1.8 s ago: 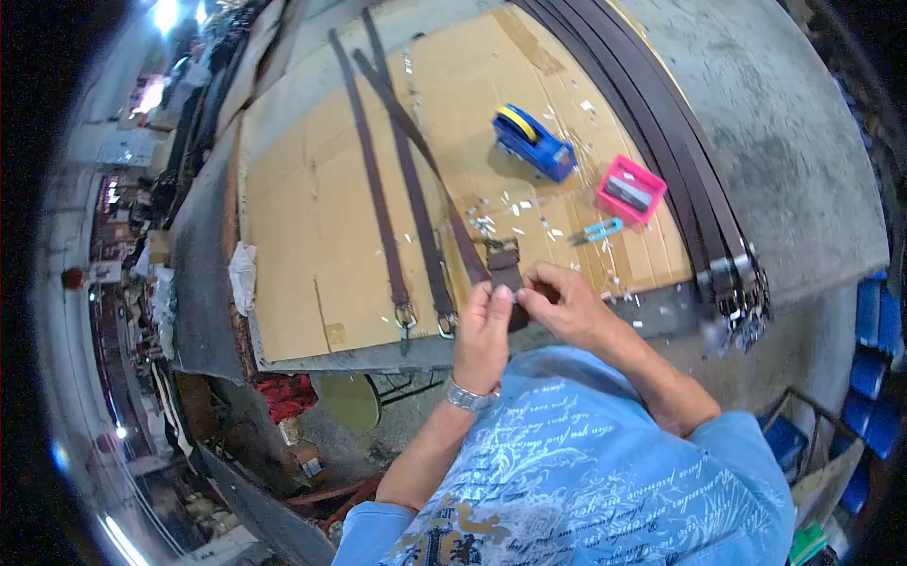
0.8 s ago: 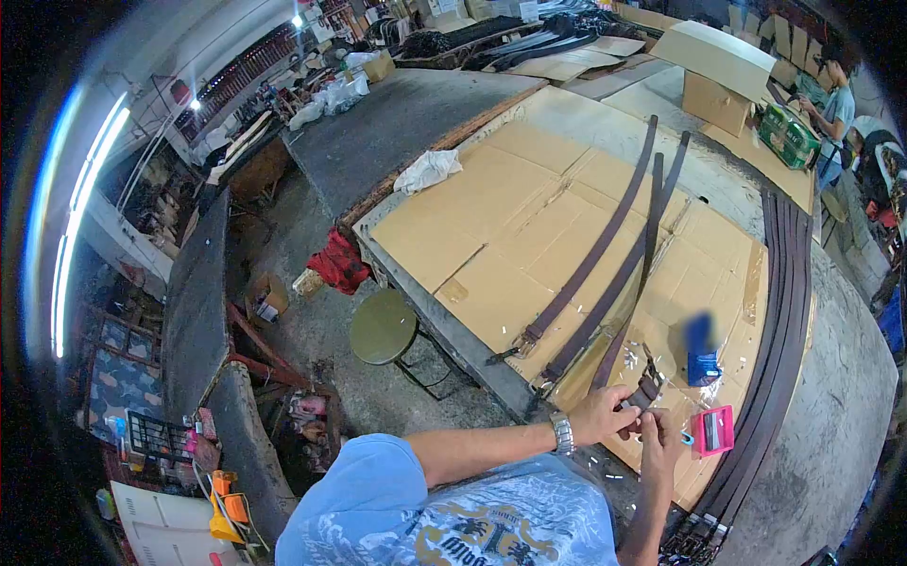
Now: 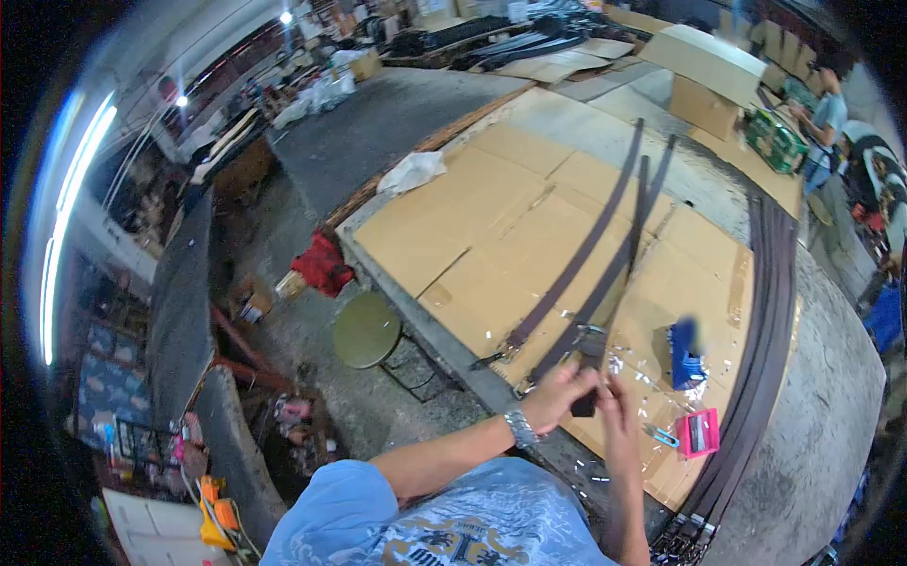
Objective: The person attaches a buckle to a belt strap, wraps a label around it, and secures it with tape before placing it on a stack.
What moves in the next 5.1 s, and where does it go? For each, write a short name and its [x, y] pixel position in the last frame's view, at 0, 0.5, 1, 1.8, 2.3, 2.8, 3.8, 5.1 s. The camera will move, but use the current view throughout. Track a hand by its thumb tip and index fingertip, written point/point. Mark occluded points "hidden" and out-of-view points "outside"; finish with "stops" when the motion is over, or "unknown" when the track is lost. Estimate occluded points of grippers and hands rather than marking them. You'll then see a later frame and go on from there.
brown leather belt with buckle: [626, 283] [590, 302] [554, 263] [555, 234] [594, 284] [614, 305] [672, 402] [767, 423]
left hand: [592, 370]/[601, 377] [523, 304]/[535, 313] [495, 262]/[510, 252] [513, 235]/[528, 232] [501, 315]/[516, 310] [517, 397]/[538, 375] [689, 230]/[696, 230] [650, 323]/[640, 314]
right hand: [607, 399]/[605, 379] [521, 363]/[531, 370] [495, 326]/[504, 329] [498, 286]/[507, 300] [560, 367]/[527, 355] [541, 443]/[541, 439] outside [691, 565]/[702, 553]

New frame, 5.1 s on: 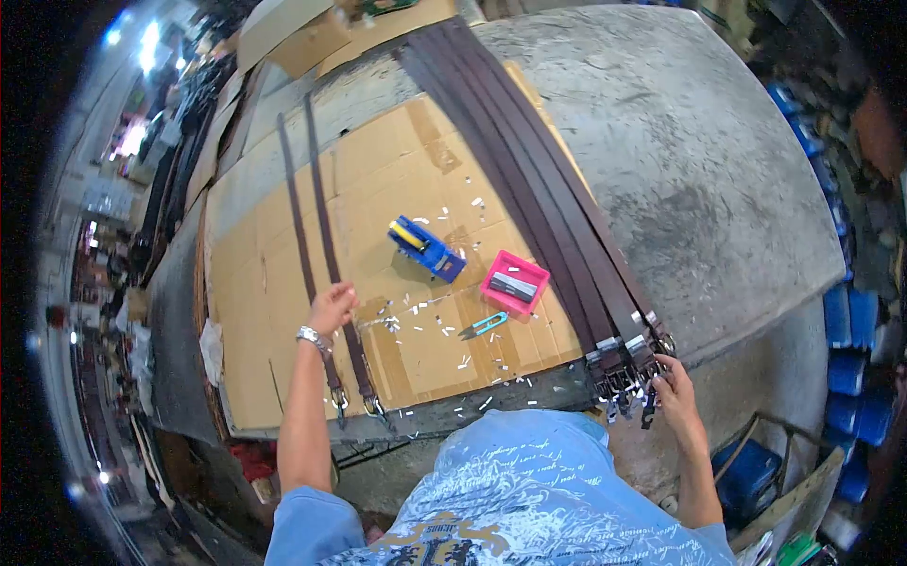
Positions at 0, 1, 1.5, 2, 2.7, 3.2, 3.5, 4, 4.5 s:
brown leather belt with buckle: [329, 252] [335, 251] [336, 252] [331, 245] [329, 238] [322, 241] [333, 266] [338, 280] [337, 277]
gray and black label strip: hidden hidden hidden hidden [513, 286] [480, 335] [411, 358] [385, 382] [386, 414]
left hand: [352, 287]/[351, 284] [367, 376]/[356, 376] [365, 373]/[355, 374] [366, 373]/[356, 374] [369, 372]/[355, 373] [356, 376]/[352, 372] [368, 386]/[363, 364] [364, 387]/[357, 373] [367, 392]/[364, 380]
right hand: [655, 382]/[656, 361] [457, 397]/[453, 376] [490, 326]/[492, 309] [509, 289]/[513, 279] [510, 278]/[519, 257] [483, 339]/[484, 314] [420, 351]/[421, 330] [398, 379]/[400, 368] [383, 404]/[370, 379]

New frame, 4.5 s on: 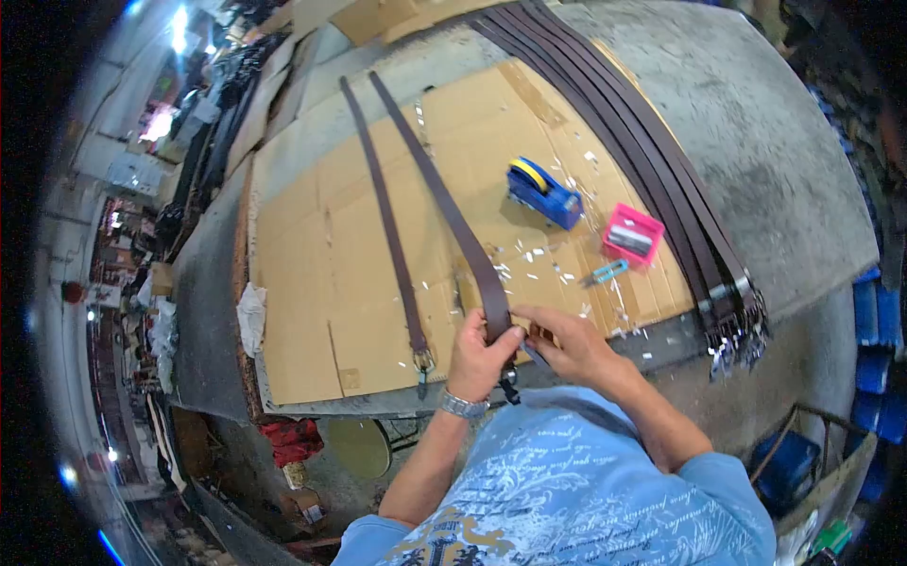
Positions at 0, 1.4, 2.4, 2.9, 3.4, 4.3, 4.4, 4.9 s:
brown leather belt with buckle: [451, 212] [460, 248] stops
gray and black label strip: [536, 354] [508, 344] [511, 346] [512, 346] [507, 348] [508, 346] [506, 348] [509, 339]
left hand: [516, 326]/[507, 314] [512, 349]/[510, 331] [508, 354]/[510, 337] [512, 355]/[514, 341] [506, 353]/[511, 341] [504, 352]/[507, 340] [505, 350]/[508, 336] [506, 345]/[501, 332]
right hand: [531, 342]/[519, 310] [529, 334]/[541, 329] [525, 343]/[527, 344] [525, 345]/[528, 347] [527, 337]/[524, 344] [530, 337]/[525, 329] [525, 342]/[519, 329] [534, 340]/[538, 332]

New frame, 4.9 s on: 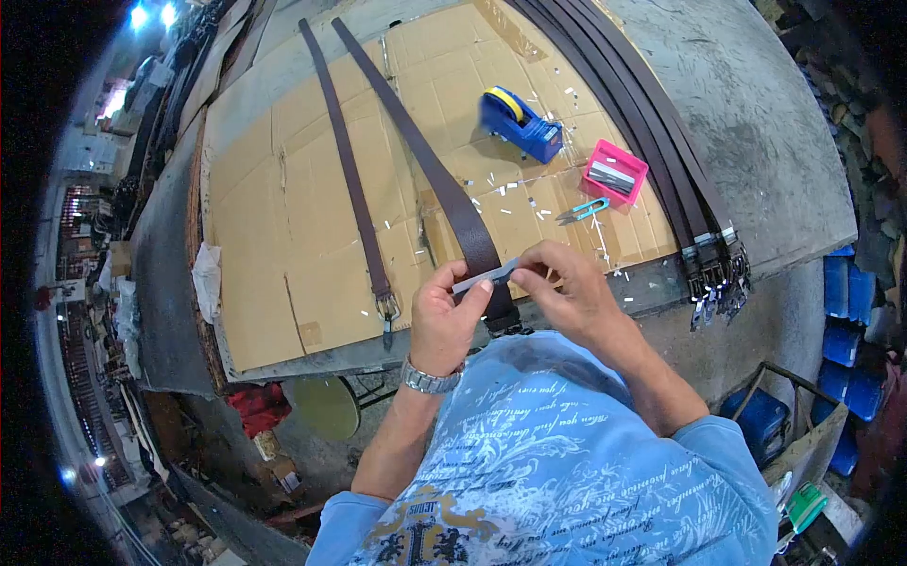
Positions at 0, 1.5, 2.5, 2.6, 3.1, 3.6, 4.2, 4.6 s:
brown leather belt with buckle: [432, 170] [410, 127] [410, 152] [407, 151] [374, 179] [390, 174] [389, 175] [396, 176]
gray and black label strip: [490, 276] [490, 272] [498, 260] [496, 262] [489, 256] [500, 259] [498, 274] [507, 282]
left hand: [487, 283]/[480, 268] [493, 275]/[498, 257] [481, 278]/[457, 254] [481, 288]/[468, 277] [473, 270]/[486, 280] [480, 278]/[484, 294] [490, 283]/[494, 293] [498, 293]/[500, 305]
right hand: [520, 276]/[524, 267] [509, 272]/[514, 279] [512, 264]/[524, 266] [514, 262]/[525, 258] [504, 305]/[493, 288] [521, 255]/[520, 252] [514, 284]/[526, 285] [523, 305]/[536, 306]

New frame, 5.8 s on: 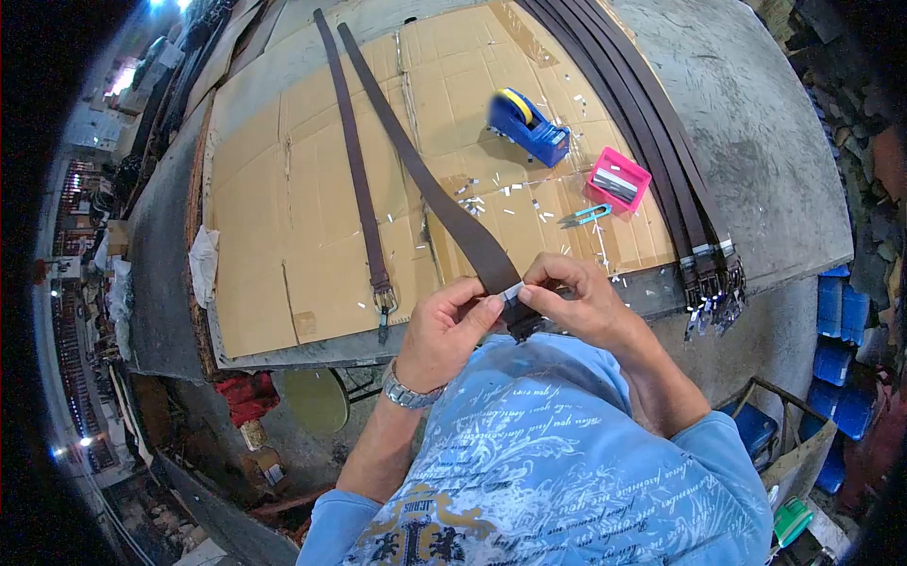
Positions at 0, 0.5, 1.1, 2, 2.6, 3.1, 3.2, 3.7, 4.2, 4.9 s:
brown leather belt with buckle: [421, 174] [426, 176] [429, 173] [427, 159] [439, 168] [439, 157] [433, 152] [418, 141] stops
gray and black label strip: [512, 293] [513, 296] [516, 290] [474, 271] [492, 291] [497, 294] [494, 294] [473, 283] [467, 280] [471, 274]
piece of clear tape: hidden hidden hidden hidden hidden hidden hidden hidden [549, 128] [573, 139]
left hand: [500, 302]/[500, 310] [502, 307]/[501, 311] [488, 295]/[488, 290] [463, 272]/[467, 269] [485, 291]/[480, 300] [491, 295]/[486, 308] [491, 300]/[490, 308] [462, 282]/[469, 285] [457, 278]/[466, 279] [461, 271]/[470, 272]
right hand: [525, 293]/[531, 296] [525, 302]/[533, 300] [529, 292]/[528, 285] [511, 276]/[504, 265] [503, 289]/[509, 294] [502, 285]/[518, 292] [500, 288]/[519, 295] [562, 135]/[561, 131] [547, 134]/[553, 134] [562, 146]/[569, 135]

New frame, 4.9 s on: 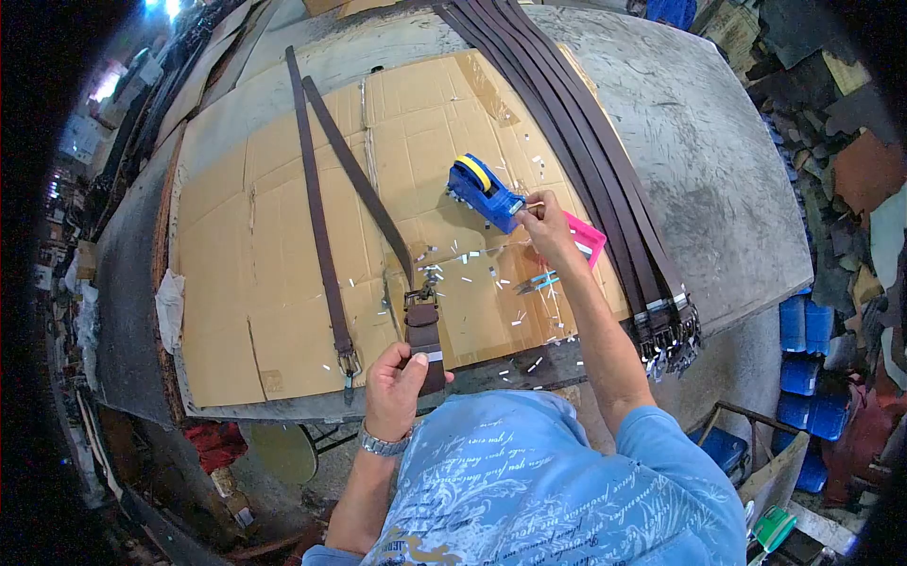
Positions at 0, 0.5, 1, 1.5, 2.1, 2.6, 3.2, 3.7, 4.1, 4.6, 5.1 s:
brown leather belt with buckle: [384, 221] [386, 229] [396, 246] [395, 249] [395, 247] [399, 257] [404, 262] stops
gray and black label strip: [432, 357] [438, 345] [453, 354] [442, 355] [445, 354] [456, 366] [461, 368] [465, 366] stops
piece of clear tape: [530, 207] [521, 240] [480, 341] [472, 337] [483, 341] [460, 366] hidden hidden hidden hidden hidden
left hand: [423, 355]/[431, 354] [427, 344]/[438, 340] [439, 349]/[452, 348] [428, 352]/[442, 346] [433, 356]/[444, 354] [451, 368]/[449, 376] [456, 368]/[456, 374] [460, 367]/[459, 373] [462, 369]/[459, 379] [464, 371]/[463, 378] [469, 371]/[465, 374]
right hand: [519, 214]/[526, 202] [514, 262]/[520, 236] [485, 349]/[485, 318] [483, 342]/[480, 311] [485, 344]/[484, 350] [468, 365]/[474, 366] [474, 363]/[482, 361] [480, 369]/[485, 365] [480, 370]/[487, 365] [483, 369]/[489, 365] [481, 367]/[493, 362]

